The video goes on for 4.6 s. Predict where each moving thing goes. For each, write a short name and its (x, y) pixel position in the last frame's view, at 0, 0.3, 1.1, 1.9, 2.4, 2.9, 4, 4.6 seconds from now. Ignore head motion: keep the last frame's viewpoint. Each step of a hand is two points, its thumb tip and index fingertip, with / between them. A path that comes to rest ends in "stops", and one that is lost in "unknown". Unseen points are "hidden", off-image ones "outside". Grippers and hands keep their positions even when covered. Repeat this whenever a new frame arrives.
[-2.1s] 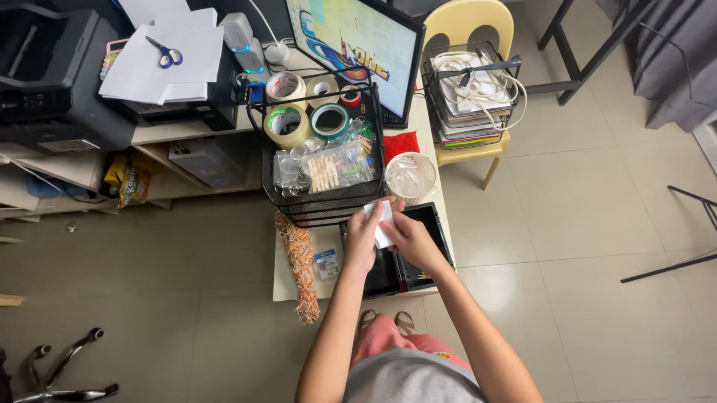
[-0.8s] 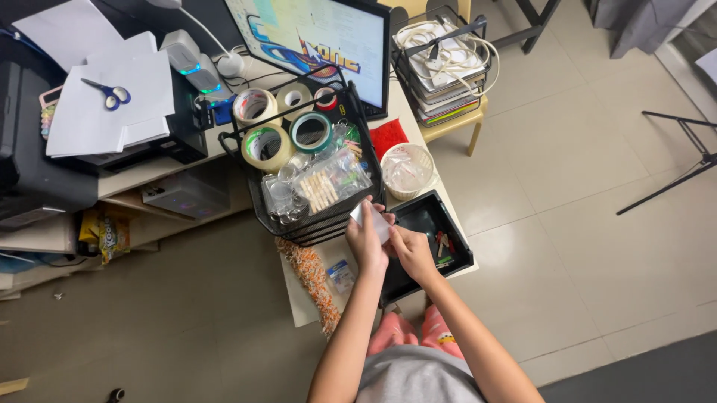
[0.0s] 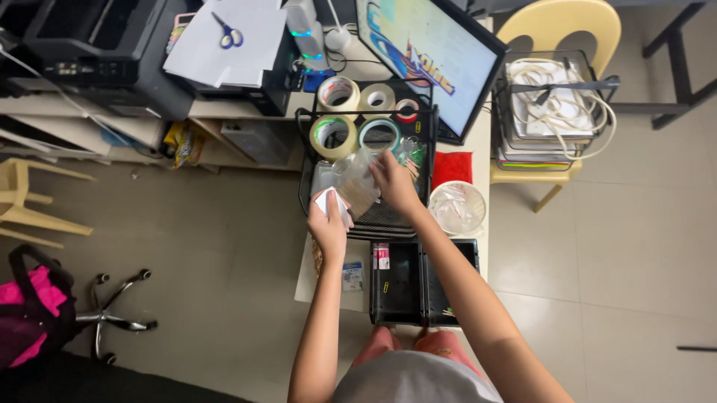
white paper card: (330, 204) (347, 207) (360, 211) (379, 225) (402, 227) (428, 230) (398, 223) (369, 216)
clear bag of wooden clothespins: (356, 185) (338, 176) stops
pink mini clothespin: hidden hidden hidden (404, 191) (404, 202) (435, 206) (396, 200) (372, 193)
left hand: (331, 194)/(335, 191) (348, 191)/(349, 187) (361, 196)/(356, 189) (382, 212)/(378, 199) (396, 207)/(395, 201) (426, 208)/(427, 201) (390, 207)/(388, 198) (364, 200)/(356, 193)
right hand: (369, 168)/(376, 164) (363, 158)/(362, 155) (386, 206)/(376, 197) (412, 187)/(406, 190) (419, 195)/(415, 195) (453, 204)/(447, 204) (420, 187)/(420, 182) (411, 173)/(413, 168)

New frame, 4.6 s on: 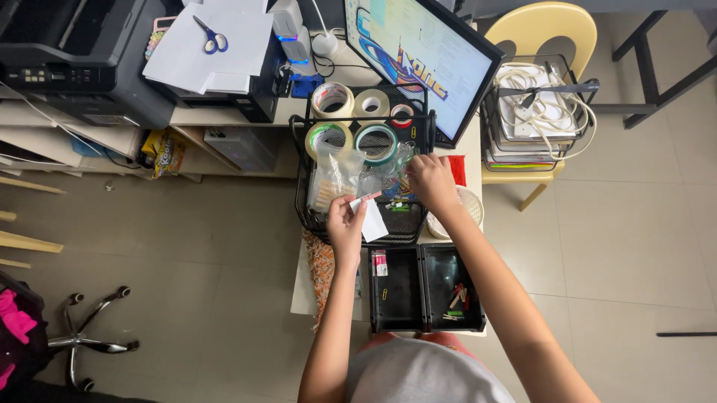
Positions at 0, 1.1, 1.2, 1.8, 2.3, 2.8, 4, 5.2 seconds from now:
white paper card: (370, 219) (389, 222) (390, 223) (398, 226) (430, 239) (443, 250) (364, 228) (391, 224)
pink mini clothespin: (372, 196) (390, 197) (390, 198) (399, 200) (433, 218) (445, 226) (359, 202) (392, 198)
pink mini clothespin: hidden (394, 201) (393, 202) (403, 204) (438, 221) (448, 230) (362, 206) (394, 202)
left hand: (364, 204)/(355, 197) (380, 205)/(377, 198) (380, 205)/(376, 199) (390, 207)/(387, 200) (429, 221)/(425, 214) (440, 231)/(434, 224) (360, 220)/(341, 203) (390, 216)/(382, 199)
right hand: (410, 174)/(412, 169) (407, 197)/(422, 190) (408, 198)/(423, 191) (415, 204)/(423, 197) (451, 224)/(448, 213) (461, 225)/(455, 221) (409, 174)/(406, 169) (406, 205)/(419, 193)

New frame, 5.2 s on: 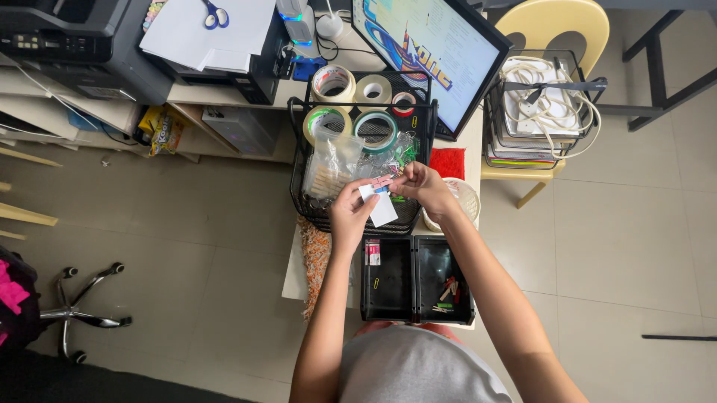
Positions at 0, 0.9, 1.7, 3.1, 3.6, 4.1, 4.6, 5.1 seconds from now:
white paper card: (379, 205) (359, 198) (360, 200) (393, 204) (386, 209) (395, 216) (396, 216) (383, 215)
pink mini clothespin: (381, 179) (357, 171) (358, 173) (395, 177) (390, 183) (401, 191) (401, 188) (385, 190)
pink mini clothespin: (382, 184) (359, 176) (360, 178) (396, 181) (391, 188) (401, 195) (402, 193) (387, 194)
blue mini clothespin: (382, 189) (360, 180) (363, 182) (397, 187) (392, 193) (402, 200) (402, 199) (388, 199)
green mini clothespin: hidden hidden hidden hidden (418, 194) (412, 204) (408, 207) (416, 204)
left hand: (377, 197)/(371, 180) (356, 189)/(348, 175) (356, 191)/(348, 176) (390, 194)/(383, 180) (385, 199)/(379, 186) (394, 206)/(389, 189) (395, 205)/(391, 190) (380, 207)/(374, 193)
right hand: (395, 188)/(409, 177) (410, 183)/(400, 172) (407, 169)/(392, 146) (419, 175)/(413, 167) (429, 194)/(425, 188) (425, 203)/(434, 197) (412, 221)/(410, 203) (423, 203)/(419, 193)

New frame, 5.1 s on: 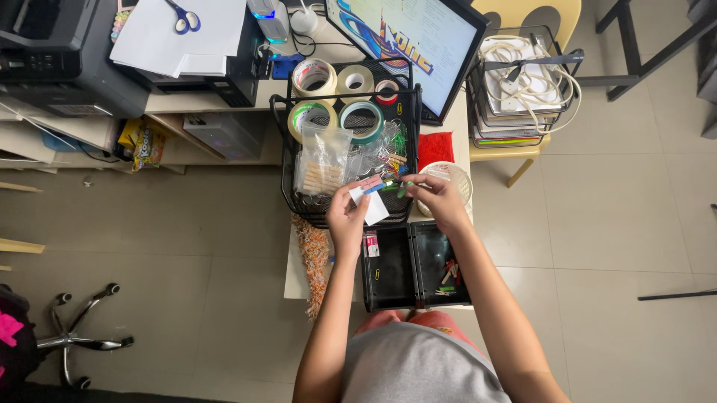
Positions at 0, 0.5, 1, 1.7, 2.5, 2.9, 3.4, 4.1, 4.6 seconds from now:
white paper card: (371, 205) (380, 212) (382, 212) (357, 211) (354, 197) (352, 194) (364, 188) (373, 186) (371, 186)
pink mini clothespin: (370, 179) (380, 187) (383, 187) (354, 185) (350, 169) (350, 167) (361, 162) stops
pink mini clothespin: (372, 184) (382, 190) (385, 192) (356, 189) (353, 173) (352, 171) (363, 165) stops
blue mini clothespin: (374, 188) (383, 195) (386, 197) (359, 193) (355, 177) (355, 176) (366, 170) stops
green mini clothespin: (402, 190) (390, 198) (388, 203) (363, 198) (360, 181) (358, 179) (370, 175) stops
left hand: (367, 197)/(360, 184) (377, 203)/(369, 190) (378, 204)/(371, 190) (357, 203)/(344, 188) (354, 188)/(341, 173) (352, 186)/(339, 171) (365, 185)/(350, 167) (374, 184)/(356, 167) (371, 185)/(354, 166)
right hand: (409, 189)/(404, 180) (404, 197)/(415, 193) (398, 200)/(414, 198) (397, 147)/(390, 143) (391, 129)/(388, 126) (396, 133)/(396, 135) (392, 163)/(393, 163) (390, 166)/(390, 173) (386, 169)/(384, 172)

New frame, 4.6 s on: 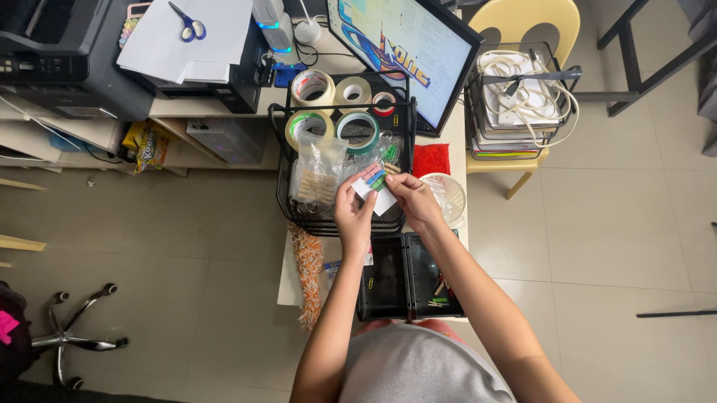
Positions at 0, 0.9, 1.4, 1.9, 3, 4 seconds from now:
white paper card: (376, 195) (355, 195) (356, 195) (363, 195) (363, 206) (425, 234)
pink mini clothespin: (371, 169) (347, 171) (349, 169) (355, 168) (356, 181) (435, 209)
pink mini clothespin: (373, 172) (349, 174) (351, 173) (358, 172) (360, 184) (435, 213)
blue mini clothespin: (375, 177) (352, 178) (354, 177) (362, 176) (363, 188) (435, 219)
green mini clothespin: (379, 182) (357, 182) (359, 180) (365, 180) (367, 193) (436, 225)
green mini clothespin: hidden hidden hidden hidden (394, 193) (435, 228)
left hand: (376, 193)/(360, 174) (356, 193)/(339, 177) (358, 193)/(340, 176) (364, 193)/(347, 175) (363, 205)/(348, 188) (427, 234)/(421, 208)
right hand: (391, 177)/(389, 181) (390, 198)/(388, 190) (394, 202)/(390, 191) (387, 211)/(377, 196) (397, 196)/(397, 190) (446, 228)/(447, 225)

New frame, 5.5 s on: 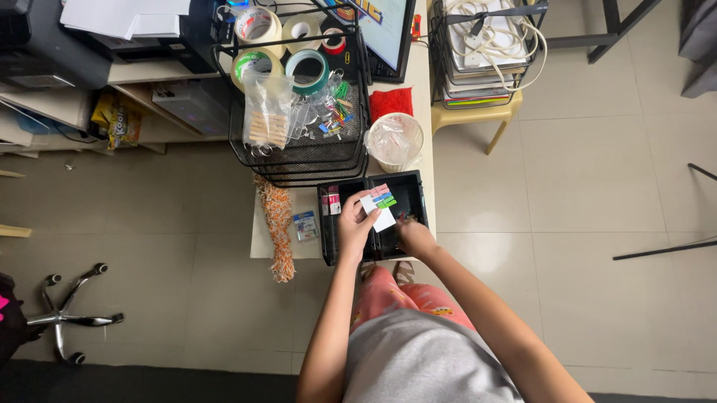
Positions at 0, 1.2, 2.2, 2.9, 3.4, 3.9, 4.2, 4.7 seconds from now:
white paper card: (379, 212) (388, 195) (306, 174) (317, 156) (316, 154) (310, 153) stops
pink mini clothespin: (379, 188) (385, 170) (297, 147) (308, 129) (309, 127) (302, 127) (298, 126) (297, 124)
pink mini clothespin: (380, 193) (387, 173) (300, 150) (311, 132) (311, 130) (304, 131) (300, 130) (299, 127)
blue mini clothespin: (382, 197) (391, 178) (304, 155) (315, 136) (315, 135) (308, 135) (305, 134) (303, 131)
green mini clothespin: (385, 201) (395, 182) (309, 157) (321, 140) (320, 139) (314, 138) stops
green mini clothespin: (388, 205) (397, 185) (313, 160) (323, 144) (324, 142) (317, 142) stops
green mini clothespin: hidden (399, 190) (306, 160) (313, 141) (315, 138) (309, 137) stops
dark green mini clothespin: hidden hidden hidden (339, 153) (331, 149) (325, 148) stops
left hand: (378, 210)/(369, 192) (389, 193)/(376, 173) (311, 173)/(290, 154) (319, 156)/(300, 136) (320, 153)/(300, 135) (312, 152)/(294, 134) stops
right hand: (403, 238)/(399, 229) (411, 186)/(405, 188) (356, 119)/(359, 113) (347, 148)/(347, 146) (354, 135)/(351, 129) (338, 141)/(338, 116) (358, 146)/(348, 129) (381, 145)/(365, 130)

